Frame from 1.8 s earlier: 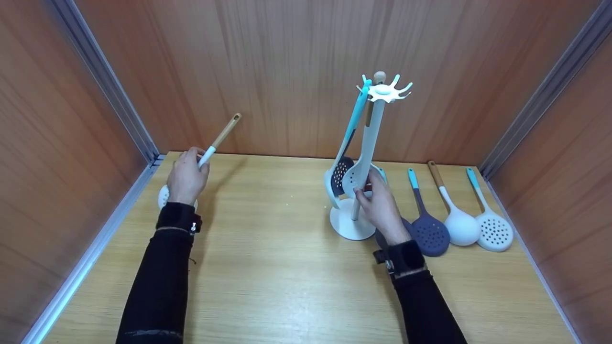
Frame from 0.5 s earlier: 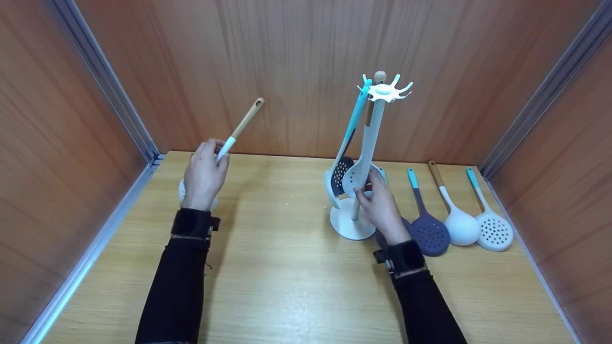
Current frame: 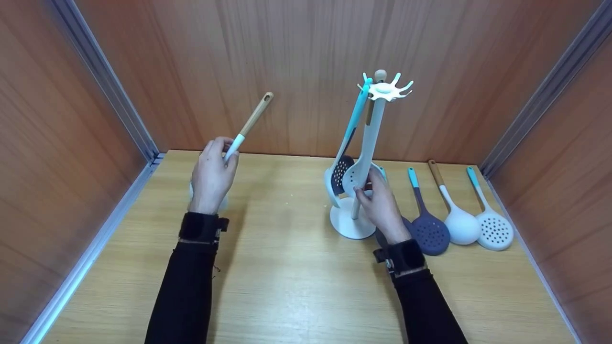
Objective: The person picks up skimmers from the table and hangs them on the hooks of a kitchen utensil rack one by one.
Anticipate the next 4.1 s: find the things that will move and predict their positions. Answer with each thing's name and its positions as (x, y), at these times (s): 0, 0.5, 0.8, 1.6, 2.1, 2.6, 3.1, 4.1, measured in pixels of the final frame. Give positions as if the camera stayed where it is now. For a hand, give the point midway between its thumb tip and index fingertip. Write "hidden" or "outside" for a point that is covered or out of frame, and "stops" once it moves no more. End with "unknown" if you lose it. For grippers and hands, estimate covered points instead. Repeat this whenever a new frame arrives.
white skimmer with wooden handle: (233, 147) (241, 146) (245, 146) (257, 143) (268, 142) (280, 144) (291, 147) (318, 156)
left hand: (230, 148) (238, 147) (243, 146) (255, 144) (265, 145) (277, 147) (289, 150) (313, 160)

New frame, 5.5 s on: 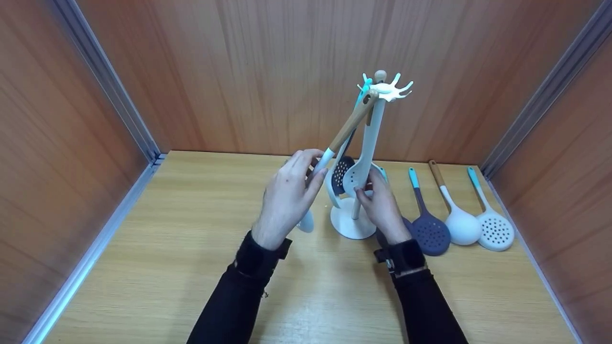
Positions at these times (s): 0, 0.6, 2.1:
left hand: (320, 163) (323, 164) (333, 163)

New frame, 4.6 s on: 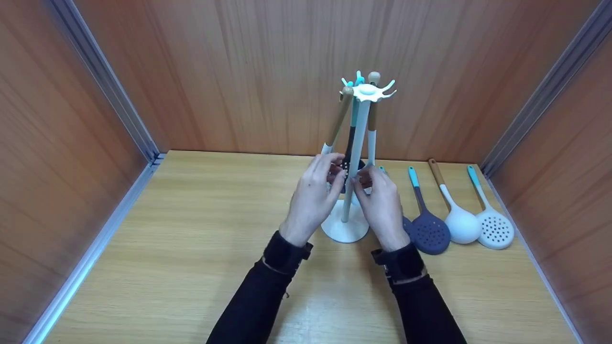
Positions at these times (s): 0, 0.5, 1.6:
right hand: (351, 178) (365, 171) (386, 167)

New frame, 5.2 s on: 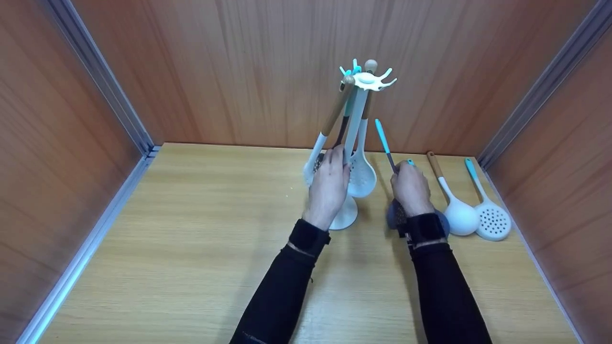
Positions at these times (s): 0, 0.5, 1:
dark skimmer with turquoise handle: (395, 171) (396, 159) (396, 154)

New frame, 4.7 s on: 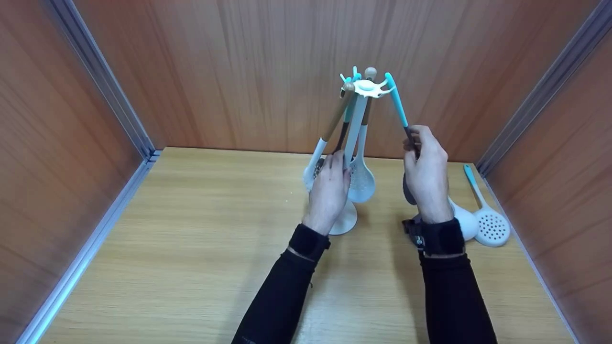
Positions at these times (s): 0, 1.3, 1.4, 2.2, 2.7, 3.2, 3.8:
dark skimmer with turquoise handle: (411, 140) (399, 144) (398, 143) (389, 144) (386, 144) stops
right hand: (405, 139) (394, 144) (392, 145) (385, 150) (382, 152) stops

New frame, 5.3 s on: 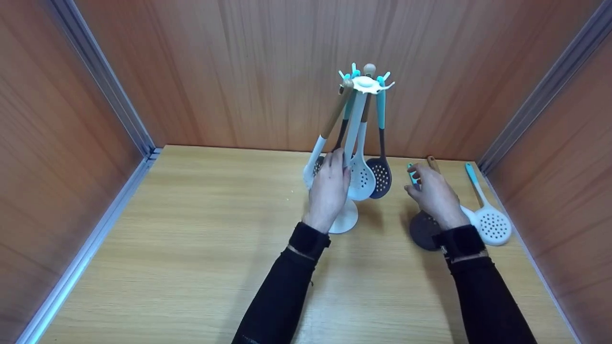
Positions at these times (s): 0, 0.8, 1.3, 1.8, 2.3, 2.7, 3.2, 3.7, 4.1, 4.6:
dark skimmer with turquoise handle: (422, 214) (422, 214) (422, 214) (422, 214) (422, 207) (422, 208) (420, 207) (420, 200) (421, 194) (421, 187)
right hand: (402, 179) (410, 188) (414, 194) (418, 201) (418, 208) (418, 212) (416, 211) (416, 206) (416, 200) (417, 192)

